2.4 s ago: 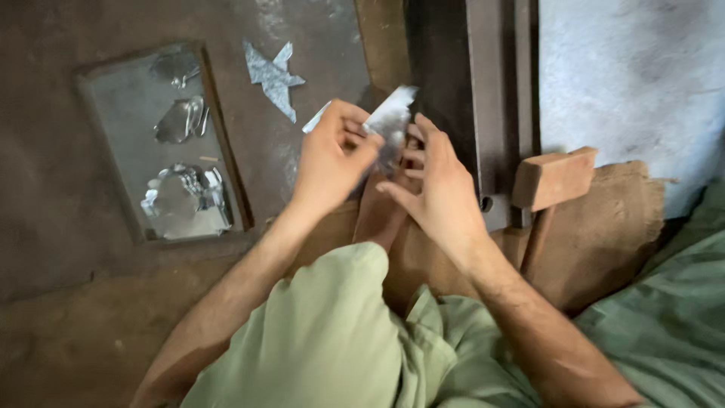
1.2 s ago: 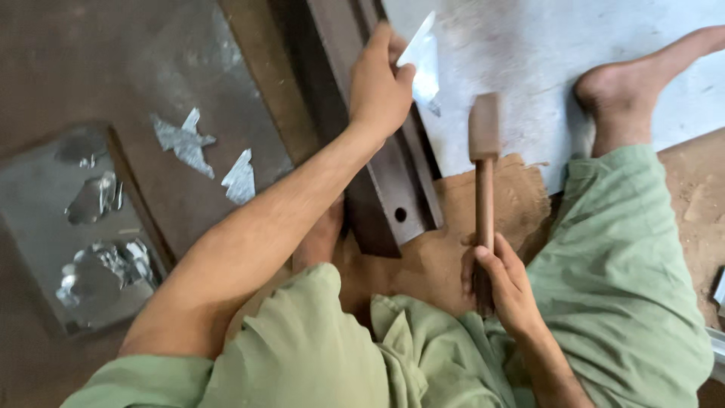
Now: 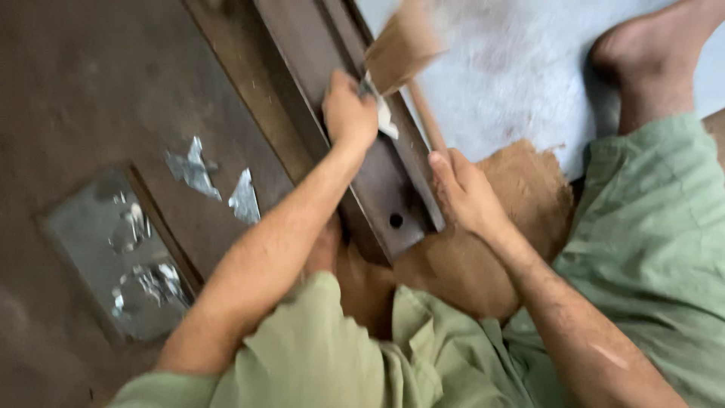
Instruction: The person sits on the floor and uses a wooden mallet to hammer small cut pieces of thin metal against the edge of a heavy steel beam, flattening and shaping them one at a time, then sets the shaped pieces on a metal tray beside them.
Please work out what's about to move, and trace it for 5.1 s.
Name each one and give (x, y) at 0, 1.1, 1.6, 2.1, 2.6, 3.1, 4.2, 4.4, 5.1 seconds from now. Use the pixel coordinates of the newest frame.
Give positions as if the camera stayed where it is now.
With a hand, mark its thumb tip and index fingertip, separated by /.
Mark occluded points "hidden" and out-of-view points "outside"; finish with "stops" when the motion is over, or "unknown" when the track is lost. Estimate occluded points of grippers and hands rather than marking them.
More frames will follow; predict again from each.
wooden mallet: (410, 68) (428, 175) (424, 155) (495, 120) (430, 92) (645, 126) (438, 120) (590, 113) (420, 134)
triangular sheet metal piece: (383, 111) (310, 125) (353, 140) (355, 138) (358, 138) (361, 142) (356, 143) (359, 143) (374, 137)
left hand: (364, 96)/(352, 90) (300, 128)/(282, 118) (339, 148)/(330, 137) (341, 147)/(332, 141) (346, 149)/(335, 142) (346, 148)/(336, 139) (343, 145)/(338, 150) (347, 144)/(343, 146) (355, 147)/(343, 145)
right hand: (446, 154)/(438, 171) (442, 258)/(453, 271) (455, 249)/(456, 257) (475, 230)/(479, 240) (457, 218)/(462, 227) (559, 207)/(516, 235) (465, 213)/(458, 231) (522, 199)/(488, 220) (466, 232)/(480, 267)

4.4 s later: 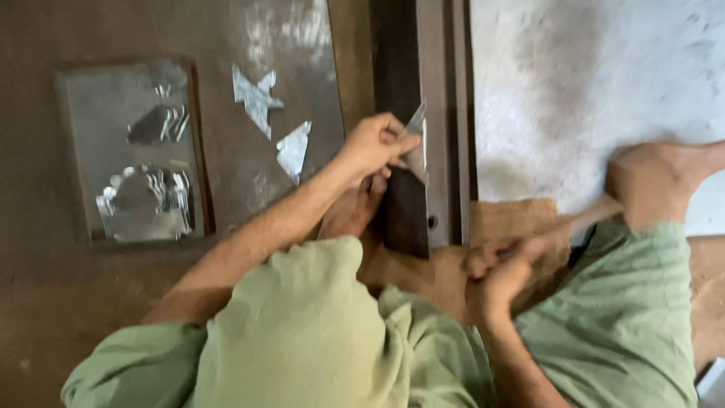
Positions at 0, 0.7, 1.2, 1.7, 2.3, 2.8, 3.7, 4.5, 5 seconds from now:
wooden mallet: (629, 195) (482, 158) (498, 211) (498, 207) (498, 207) (498, 207) (498, 207) (513, 198) (543, 188)
triangular sheet metal piece: (416, 143) (430, 143) (244, 91) stops
triangular sheet metal piece: (293, 151) (293, 151) (293, 151) (298, 157) (355, 182) (394, 202) (416, 200) (460, 125) (458, 128)
triangular sheet metal piece: hidden hidden hidden hidden (348, 205) (352, 181) (330, 164) stops
left hand: (417, 138)/(407, 139) (423, 144)/(406, 138) (221, 101)/(229, 78) (293, 168)/(277, 155) (338, 198)/(331, 186) (331, 182)/(333, 169) (413, 227)/(421, 179) (445, 121)/(445, 106) (443, 121)/(441, 107)
right hand: (543, 242)/(505, 249) (481, 253)/(480, 286) (478, 288)/(477, 311) (447, 245)/(452, 242) (360, 191)/(358, 180) (407, 206)/(411, 195) (401, 238)/(428, 187) (497, 275)/(500, 289) (510, 248)/(491, 261)

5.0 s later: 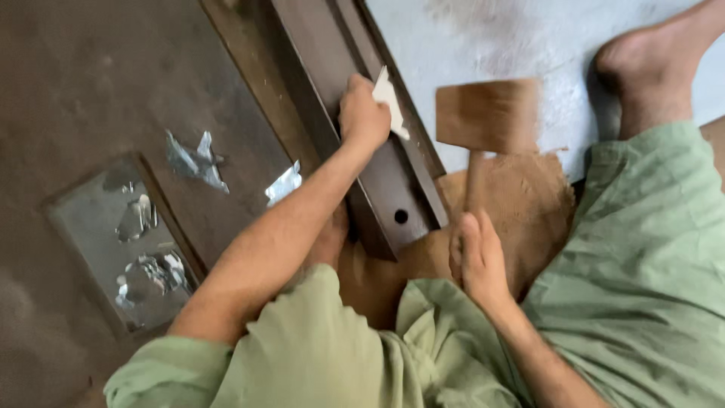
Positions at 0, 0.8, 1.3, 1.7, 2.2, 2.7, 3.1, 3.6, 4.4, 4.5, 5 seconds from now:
wooden mallet: (485, 134) (476, 80) (416, 130) (428, 170) (670, 211) (662, 177) (639, 157) (429, 131) (555, 78) (662, 110) (486, 110)
triangular sheet metal piece: (390, 102) (398, 64) (308, 115) (347, 138) (357, 142) (360, 139) stops
left hand: (377, 99)/(369, 86) (376, 97)/(377, 73) (303, 129)/(292, 118) (336, 142)/(333, 134) (345, 148)/(341, 141) (348, 144)/(345, 139) (349, 141)/(346, 138) (352, 145)/(346, 138) (352, 147)/(342, 152) (346, 142)/(346, 150) (356, 145)/(352, 154)
right hand: (473, 213)/(463, 232) (460, 170)/(457, 191) (415, 224)/(422, 228) (432, 256)/(443, 264) (585, 255)/(545, 248) (573, 235)/(532, 242) (549, 231)/(520, 230) (441, 226)/(459, 237) (515, 191)/(492, 221) (559, 206)/(516, 228) (490, 196)/(471, 228)

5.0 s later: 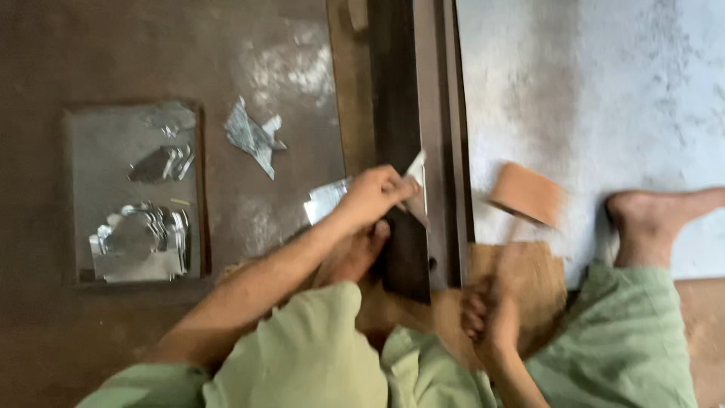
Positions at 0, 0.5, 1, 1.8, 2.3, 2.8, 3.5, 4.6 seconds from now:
wooden mallet: (524, 207) (481, 204) (490, 238) (497, 233) (497, 233) (497, 233) (497, 233) (486, 215)
triangular sheet metal piece: (416, 185) (420, 184) (227, 133) stops
triangular sheet metal piece: (325, 201) (325, 201) (325, 201) (326, 199) (331, 194) (417, 213) (501, 200) (460, 165)
left hand: (416, 190)/(403, 195) (415, 188)/(407, 187) (207, 165)/(216, 134) (328, 219)/(305, 185) (339, 198)/(322, 185) (405, 263)/(430, 193) (470, 199)/(463, 187) (431, 162)/(433, 151)
right hand: (508, 277)/(483, 299) (480, 276)/(471, 306) (477, 304)/(472, 330) (493, 295)/(493, 298) (450, 280)/(460, 282) (399, 271)/(419, 218) (459, 259)/(505, 229) (480, 295)/(481, 308)

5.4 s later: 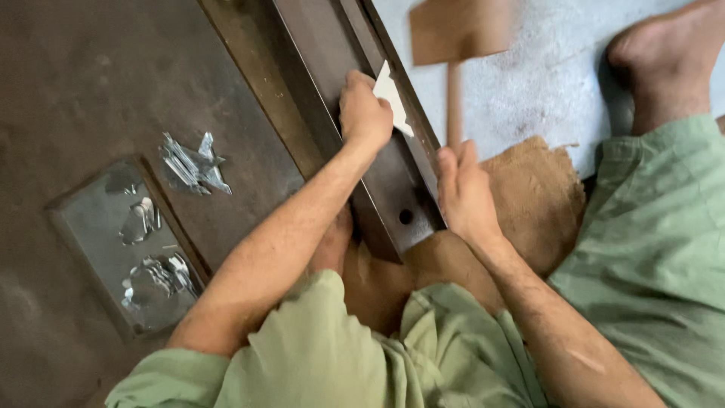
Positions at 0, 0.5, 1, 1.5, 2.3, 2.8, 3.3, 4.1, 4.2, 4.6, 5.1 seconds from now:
wooden mallet: (458, 48) (488, 149) (420, 201) (436, 195) (624, 167) (410, 135) (575, 81) (453, 121) (525, 67) (549, 92) (515, 108)
triangular sheet metal piece: (392, 100) (402, 84) (294, 116) (349, 156) (349, 156) (352, 154) (358, 150) stops
left hand: (377, 97)/(368, 85) (389, 92)/(379, 75) (288, 121)/(277, 113) (340, 156)/(332, 146) (347, 157)/(340, 150) (351, 154)/(344, 146) (355, 151)/(349, 143) (360, 149)/(345, 147) (361, 149)/(345, 147) (365, 147)/(348, 145) (368, 148)/(355, 146)
right hand: (446, 149)/(451, 163) (480, 251)/(486, 271) (440, 276)/(461, 275) (443, 273)/(461, 273) (454, 250)/(464, 258) (475, 236)/(475, 243) (508, 236)/(490, 255) (526, 201)/(494, 227) (538, 197)/(501, 229) (522, 193)/(501, 221) (466, 239)/(473, 240)

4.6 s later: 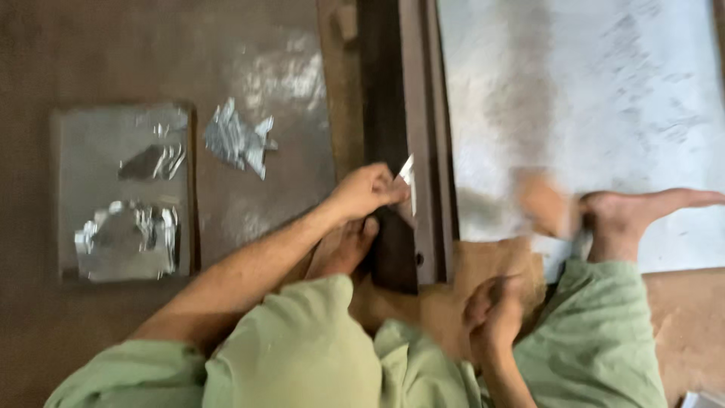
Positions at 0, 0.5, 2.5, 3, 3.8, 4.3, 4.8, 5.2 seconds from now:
wooden mallet: (542, 213) (517, 214) (624, 270) (544, 242) (444, 254) (447, 251) (625, 364) (549, 229)
triangular sheet metal piece: (406, 187) (407, 191) (221, 136) stops
triangular sheet metal piece: hidden hidden (408, 186) (411, 186) (271, 205) stops
triangular sheet metal piece: hidden hidden (311, 192) (311, 192) (311, 192) (319, 189) (400, 191) (399, 190)
left hand: (404, 195)/(387, 188) (408, 196)/(392, 191) (391, 198)/(389, 192) (392, 198)/(390, 189) (260, 215)/(244, 202) (320, 196)/(306, 185) (390, 192)/(390, 184) (389, 192)/(390, 185)
right hand: (510, 276)/(487, 293) (459, 298)/(463, 301) (520, 372)/(536, 379) (475, 324)/(468, 330) (435, 330)/(437, 347) (437, 331)/(438, 345) (529, 353)/(508, 354) (480, 310)/(466, 322)

